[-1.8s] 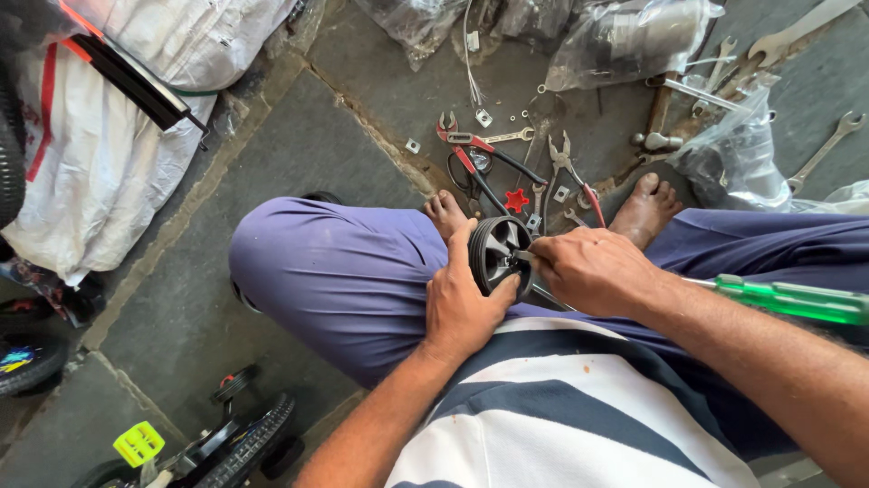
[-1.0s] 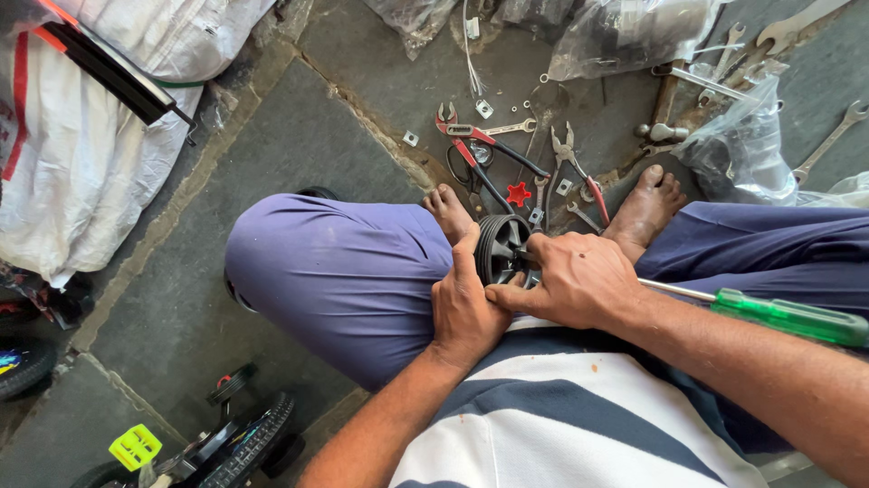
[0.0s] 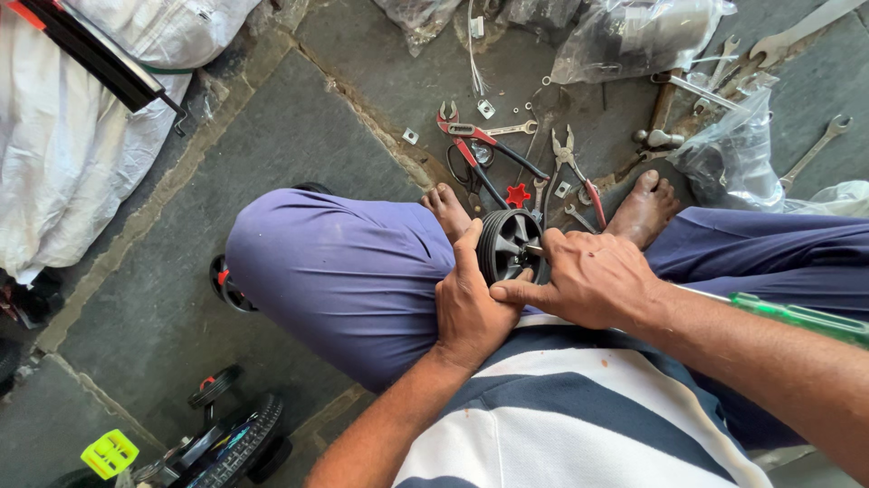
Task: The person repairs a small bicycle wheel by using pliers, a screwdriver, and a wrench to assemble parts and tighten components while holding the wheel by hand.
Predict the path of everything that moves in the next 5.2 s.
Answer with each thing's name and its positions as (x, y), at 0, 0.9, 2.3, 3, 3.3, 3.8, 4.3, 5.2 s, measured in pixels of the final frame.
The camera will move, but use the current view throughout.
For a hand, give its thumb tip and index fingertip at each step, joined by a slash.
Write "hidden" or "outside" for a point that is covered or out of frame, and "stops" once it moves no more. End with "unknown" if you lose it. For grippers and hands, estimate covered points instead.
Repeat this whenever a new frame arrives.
black plastic training wheel: (509, 248) (515, 246) (501, 247) (481, 118) (475, 118) (488, 128) (479, 146) (485, 142)
green-handled screwdriver: (726, 300) (691, 319) (666, 151) (752, 137) stops
steel combination pliers: (568, 165) (568, 165) (568, 165) (572, 175) (596, 150) (658, 163) (628, 198) (618, 162)
left hand: (527, 271)/(474, 221) (530, 277)/(480, 222) (520, 270)/(451, 208) (488, 176)/(442, 88) (496, 175)/(437, 90) (502, 189)/(450, 91) (511, 226)/(436, 101) (534, 210)/(430, 106)
right hand: (501, 297)/(568, 269) (507, 300)/(563, 269) (581, 193)/(583, 188) (587, 179)/(593, 171) (577, 156)/(590, 165) (639, 182)/(624, 174) (602, 259)/(596, 270) (670, 238)/(632, 149)

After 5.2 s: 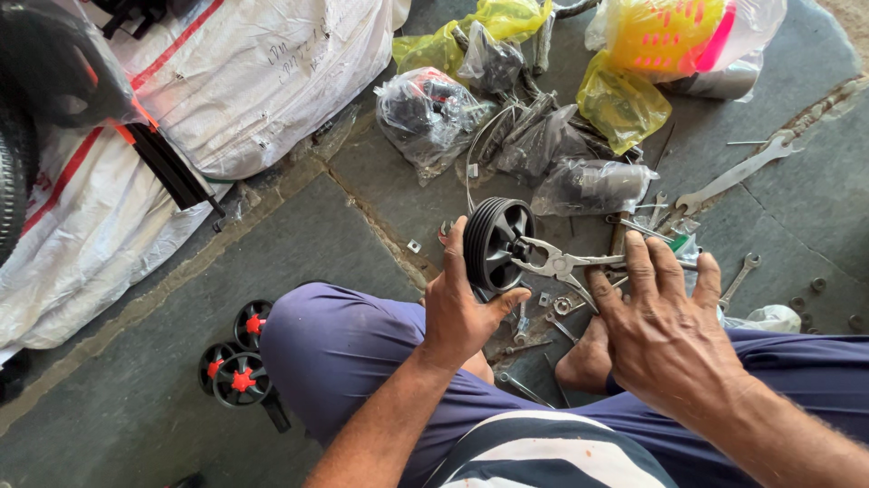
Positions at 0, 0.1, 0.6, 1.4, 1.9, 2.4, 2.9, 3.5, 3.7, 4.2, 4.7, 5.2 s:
black plastic training wheel: (498, 245) (500, 246) (510, 254) (514, 259) (516, 258) (522, 264) stops
steel combination pliers: (587, 270) (587, 269) (593, 278) (591, 283) (592, 287) (604, 288) stops
left hand: (533, 297)/(460, 218) (533, 298)/(462, 218) (535, 304)/(475, 224) (535, 306)/(488, 225) (536, 306)/(492, 224) (537, 312)/(501, 234) (537, 309)/(497, 229) (535, 310)/(504, 240) (535, 313)/(508, 241) (536, 314)/(498, 237) stops
right hand: (631, 326)/(596, 260) (638, 325)/(598, 260) (640, 320)/(619, 271) (639, 320)/(611, 273) (639, 335)/(611, 276) (642, 322)/(622, 276) (660, 323)/(656, 275) (647, 326)/(646, 278) (650, 329)/(649, 290) (650, 327)/(645, 295) (642, 318)/(641, 273) (637, 316)/(648, 281)

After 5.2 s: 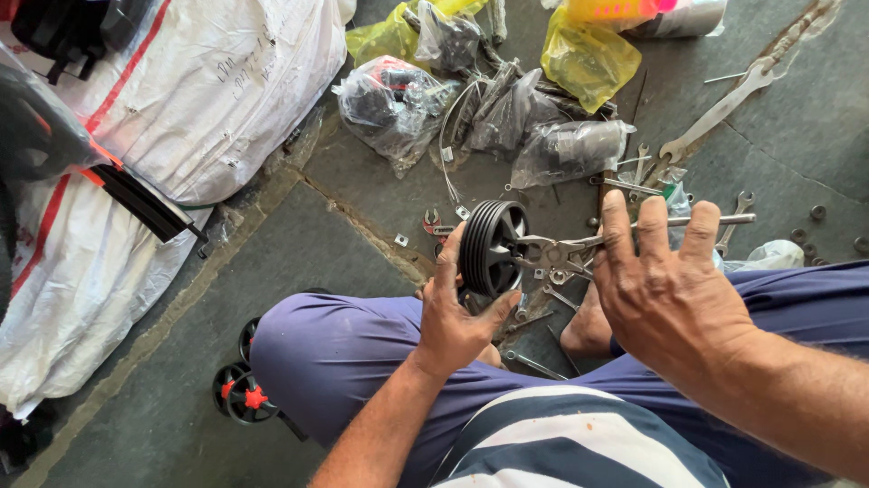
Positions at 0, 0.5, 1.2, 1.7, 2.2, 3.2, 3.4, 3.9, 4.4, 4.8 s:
black plastic training wheel: (494, 248) (478, 240) (485, 245) (481, 245) (482, 247) (494, 251) (491, 255) (507, 258) (482, 250) (477, 249)
steel combination pliers: (584, 253) (566, 267) (553, 226) (565, 247) (585, 244) (589, 250) (585, 255) (588, 294) (623, 270) (597, 258)
left hand: (519, 294)/(463, 221) (502, 284)/(452, 221) (458, 269)/(458, 226) (452, 266)/(455, 226) (476, 272)/(472, 242) (510, 295)/(494, 261) (507, 300)/(490, 265) (513, 295)/(507, 268) (462, 281)/(465, 239) (467, 280)/(467, 247)
right hand: (618, 282)/(625, 243) (605, 321)/(597, 292) (536, 240)/(518, 237) (569, 293)/(555, 248) (655, 281)/(601, 222) (632, 281)/(619, 230) (630, 284)/(615, 234) (645, 336)/(626, 319) (632, 333)/(624, 338) (635, 307)/(631, 265)

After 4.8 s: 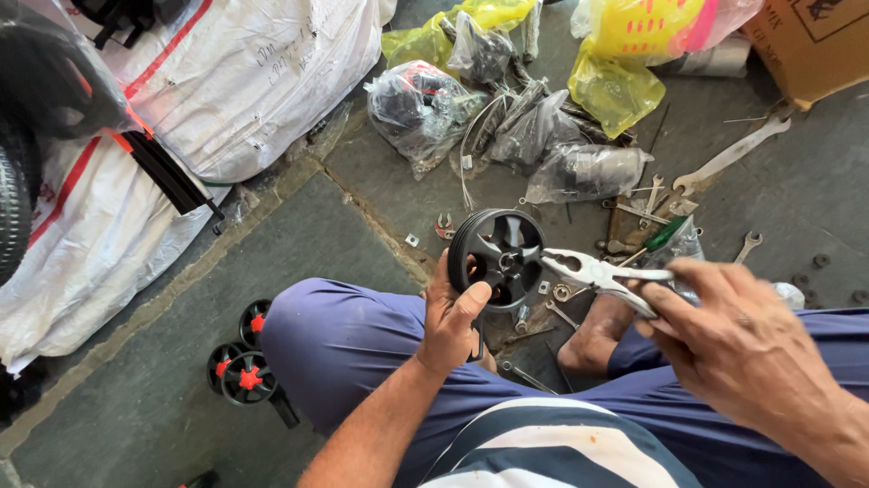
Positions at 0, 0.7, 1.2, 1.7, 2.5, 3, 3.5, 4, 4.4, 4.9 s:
black plastic training wheel: (497, 259) (513, 271) (490, 258) (497, 265) (509, 272) (502, 262) (497, 259) (500, 264) (507, 267) (508, 269)
steel combination pliers: (614, 279) (611, 273) (625, 276) (590, 264) (594, 306) (611, 314) (605, 273) (608, 269) (612, 271) (611, 276)
left hand: (484, 288)/(487, 255) (511, 308)/(507, 267) (471, 281)/(478, 245) (484, 289)/(490, 255) (493, 303)/(497, 264) (499, 302)/(490, 253) (505, 300)/(489, 249) (487, 296)/(493, 262) (514, 314)/(500, 268) (516, 311)/(505, 271)
right hand: (647, 331)/(646, 290) (682, 308)/(696, 268) (655, 328)/(692, 325) (680, 301)/(642, 259) (643, 374)/(652, 355) (633, 398)/(605, 342) (671, 334)/(617, 264) (662, 331)/(624, 260) (658, 333)/(632, 258) (678, 334)/(627, 272)

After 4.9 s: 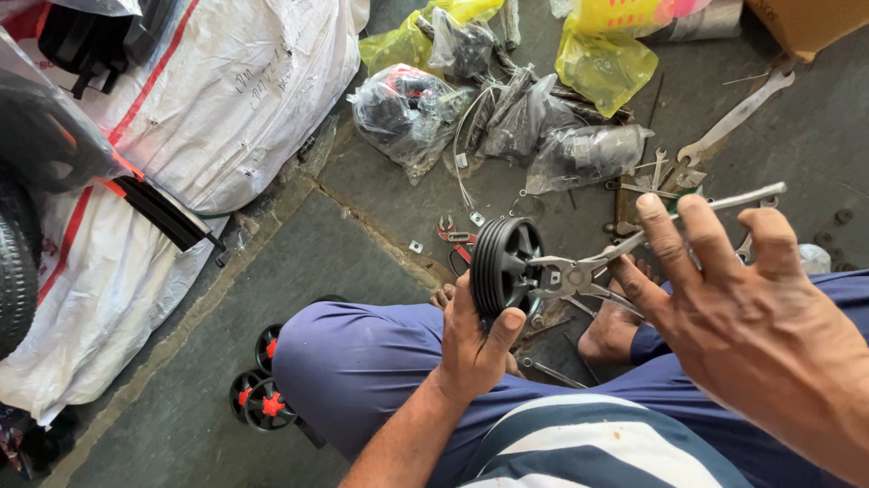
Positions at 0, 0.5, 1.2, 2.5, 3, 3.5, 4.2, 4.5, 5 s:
black plastic training wheel: (506, 268) (507, 269) (511, 272) (517, 273) (511, 264) (420, 233) (454, 245) (489, 260) (510, 277)
steel combination pliers: (604, 272) (600, 274) (601, 277) (623, 279) (627, 244) (559, 247) stops
red water pump pliers: (459, 241) (459, 241) (459, 241) (459, 241) (459, 241) (518, 236) (603, 227) (630, 272) (605, 281)
left hand: (519, 312)/(505, 270) (518, 316)/(503, 270) (502, 318)/(497, 272) (485, 296)/(495, 269) (531, 324)/(498, 249) (449, 277)/(408, 226) (479, 296)/(449, 236) (514, 326)/(484, 241) (536, 343)/(504, 265)
right hand: (696, 313)/(633, 254) (664, 319)/(629, 244) (672, 318)/(641, 245) (679, 335)/(652, 270) (664, 302)/(648, 249) (503, 287)/(510, 251) (624, 281)/(624, 288) (709, 299)/(653, 247) (767, 270)/(632, 232)

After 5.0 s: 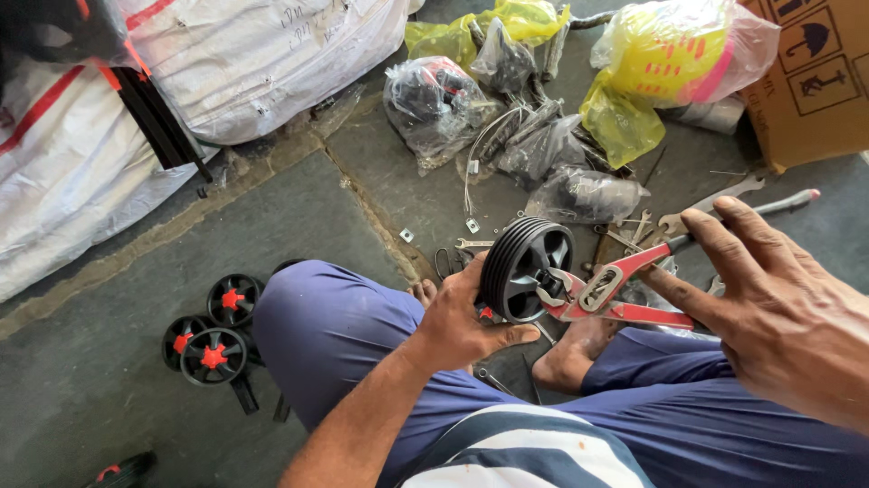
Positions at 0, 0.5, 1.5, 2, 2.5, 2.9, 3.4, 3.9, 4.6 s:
black plastic training wheel: (528, 270) (528, 275) (543, 293) (545, 296) (547, 323) (541, 343) (537, 336) (540, 335) (536, 310)
red water pump pliers: (633, 286) (627, 298) (651, 313) (651, 317) (645, 346) (633, 362) (628, 362) (629, 362) (641, 364)
left hand: (537, 335)/(523, 259) (532, 340)/(523, 262) (537, 352)/(536, 283) (538, 349)/(535, 290) (536, 371)/(542, 310) (526, 390)/(541, 332) (525, 386)/(533, 335) (529, 385)/(539, 336) (529, 365)/(534, 314)
right hand: (738, 319)/(638, 260) (725, 347)/(649, 288) (696, 364)/(653, 303) (689, 357)/(700, 325) (677, 402)/(639, 322) (670, 427)/(625, 357) (645, 403)/(620, 337) (640, 401)/(622, 325) (649, 430)/(620, 333)

